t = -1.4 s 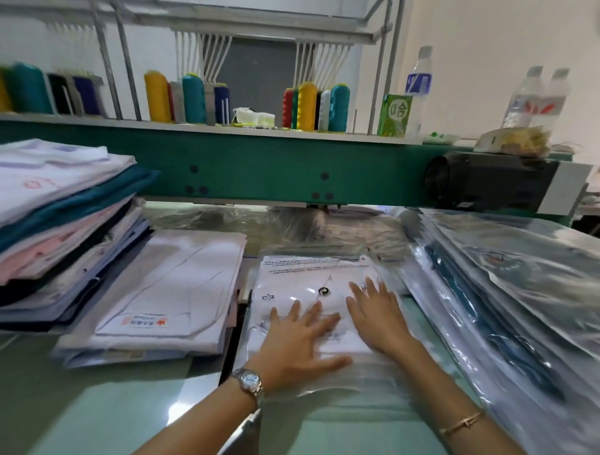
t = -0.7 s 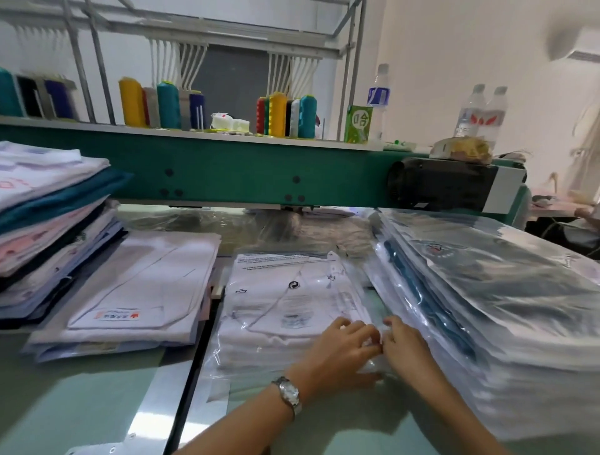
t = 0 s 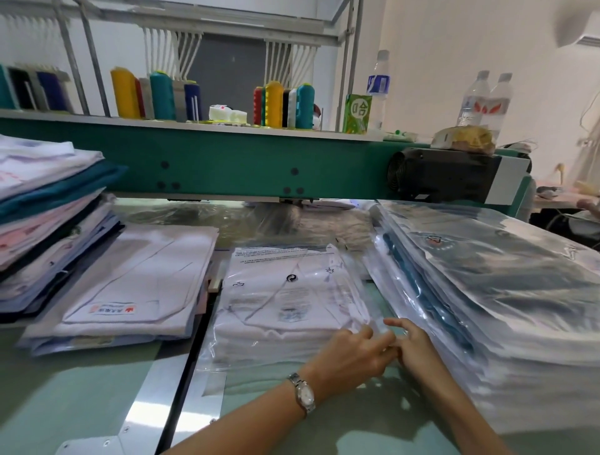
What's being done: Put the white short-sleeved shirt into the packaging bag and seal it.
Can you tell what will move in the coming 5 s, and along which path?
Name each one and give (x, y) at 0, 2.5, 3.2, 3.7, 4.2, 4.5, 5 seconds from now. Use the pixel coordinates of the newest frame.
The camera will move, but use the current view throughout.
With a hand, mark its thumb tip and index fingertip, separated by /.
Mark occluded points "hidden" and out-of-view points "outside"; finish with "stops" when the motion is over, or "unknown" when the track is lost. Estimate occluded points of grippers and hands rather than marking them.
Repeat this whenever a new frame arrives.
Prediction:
white shirt packed in clear bag: (288, 302) (279, 283) (280, 290) (285, 300) (289, 298) (286, 286) (352, 215)
right hand: (391, 344)/(381, 322) (230, 276)/(232, 245) (229, 276)/(235, 251) (337, 264)/(340, 268) (337, 264)/(348, 275) (333, 237)/(346, 247) (399, 157)/(403, 160)

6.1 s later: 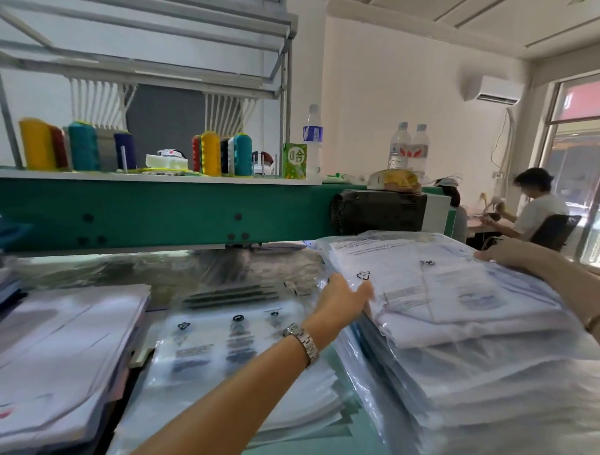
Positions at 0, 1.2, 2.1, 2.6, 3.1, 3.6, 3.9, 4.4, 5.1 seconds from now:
white shirt packed in clear bag: (441, 280) (337, 310) stops
clear plastic packaging bag: (239, 356) (239, 356) (230, 368) (228, 370) (215, 366) (224, 367) (220, 366) (218, 360) (224, 365)
left hand: (369, 281)/(350, 286) (183, 382)/(192, 372) (128, 416)/(144, 401) (139, 427)/(135, 416) (114, 415)/(111, 408) (110, 410)/(107, 404) (111, 415)/(108, 408) (112, 407)/(110, 400) (189, 441)/(193, 419)
right hand: (474, 257)/(490, 259) (222, 361)/(226, 346) (182, 409)/(180, 409) (141, 429)/(143, 419) (235, 395)/(229, 399) (334, 386)/(329, 381) (274, 387)/(280, 372) (223, 389)/(216, 384) (236, 364)/(230, 348)

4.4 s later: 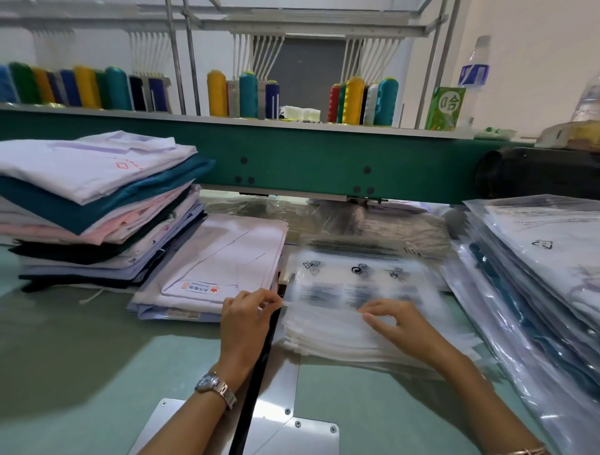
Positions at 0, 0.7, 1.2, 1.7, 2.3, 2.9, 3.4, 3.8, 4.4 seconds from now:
folded white short-sleeved shirt: (225, 259) (225, 259) (225, 259) (226, 261) (220, 258) (234, 303) (241, 305) (243, 309) (341, 321)
clear plastic packaging bag: (361, 293) (366, 298) (366, 285) (365, 296) (369, 295) (372, 302) stops
left hand: (279, 305)/(279, 300) (339, 347)/(337, 333) (332, 340)/(347, 328) (262, 321)/(258, 277) (237, 241)/(233, 254) (298, 305)/(299, 287) (200, 323)/(186, 333) (211, 300)/(212, 290) (329, 331)/(344, 298)
right hand: (363, 318)/(356, 313) (377, 300)/(368, 286) (371, 318)/(360, 296) (376, 327)/(365, 310) (377, 330)/(368, 317) (278, 280)/(278, 282) (277, 302)/(310, 266) (287, 306)/(265, 281) (327, 279)/(350, 294)

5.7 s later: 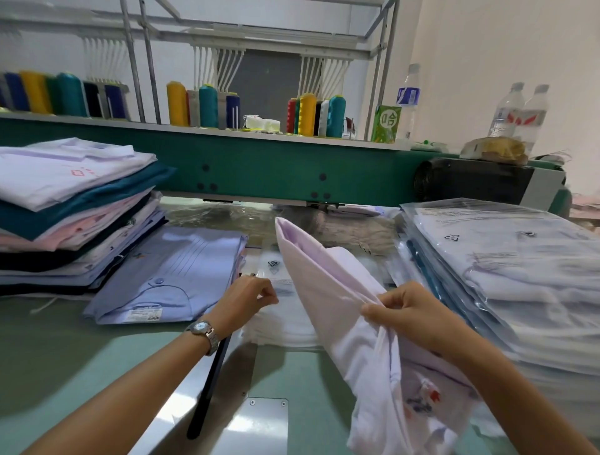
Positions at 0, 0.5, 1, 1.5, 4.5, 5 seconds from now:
folded white short-sleeved shirt: (370, 333) (374, 339) (364, 361) (385, 346) (326, 288) (322, 288)
clear plastic packaging bag: (291, 296) (284, 301) (326, 283) (319, 289) stops
left hand: (277, 298)/(275, 296) (278, 291)/(272, 293) (264, 306)/(264, 286) (265, 289)/(297, 250) (271, 323)/(286, 310) (273, 318)/(290, 306)
right hand: (359, 309)/(374, 332) (369, 321)/(378, 345) (366, 355)/(382, 377) (382, 336)/(402, 351) (308, 269)/(314, 275) unknown

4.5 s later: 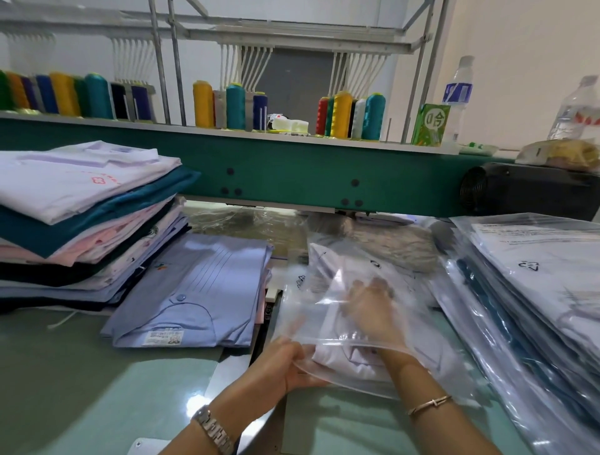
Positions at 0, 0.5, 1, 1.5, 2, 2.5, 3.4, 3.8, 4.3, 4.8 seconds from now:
folded white short-sleeved shirt: (366, 314) (360, 312) (355, 311) (356, 312) (350, 316) (347, 319) (348, 319) (343, 312) (350, 313) (352, 315)
clear plastic packaging bag: (366, 324) (363, 323) (354, 318) (359, 325) (348, 324) (348, 320) (348, 325) (344, 321) (353, 325) (356, 326)
left hand: (305, 357)/(320, 340) (307, 350)/(328, 339) (295, 340)/(287, 314) (279, 389)/(277, 345) (306, 272)/(308, 260) (331, 266)/(326, 253) (332, 272)/(314, 248) (401, 360)/(401, 343) (446, 397)/(452, 378) (462, 383)/(455, 380)

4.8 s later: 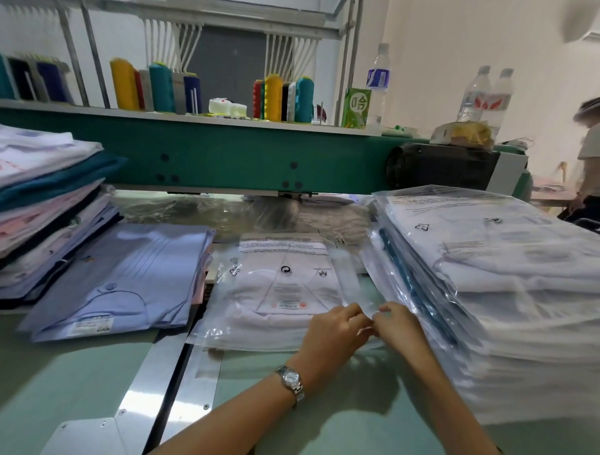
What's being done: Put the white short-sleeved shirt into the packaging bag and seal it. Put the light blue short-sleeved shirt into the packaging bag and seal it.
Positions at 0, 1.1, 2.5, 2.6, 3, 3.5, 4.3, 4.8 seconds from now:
folded white short-sleeved shirt: (286, 286) (287, 285) (288, 286) (286, 284) (280, 256) (377, 181) (530, 233) (511, 234)
clear plastic packaging bag: (286, 294) (288, 294) (287, 291) (285, 290) (279, 262) (376, 186) (534, 238) (514, 239)
left hand: (372, 329)/(367, 327) (232, 340)/(228, 346) (222, 282)/(222, 285) (226, 276)/(230, 271) (217, 232)/(224, 226) (303, 142)/(308, 165) (457, 232)/(442, 209) (412, 220)/(406, 210)
right hand: (378, 319)/(372, 313) (380, 330)/(383, 322) (346, 274)/(347, 258) (345, 270)/(336, 259) (338, 217)/(330, 219) (442, 129)/(432, 130) outside (584, 207)/(585, 209)

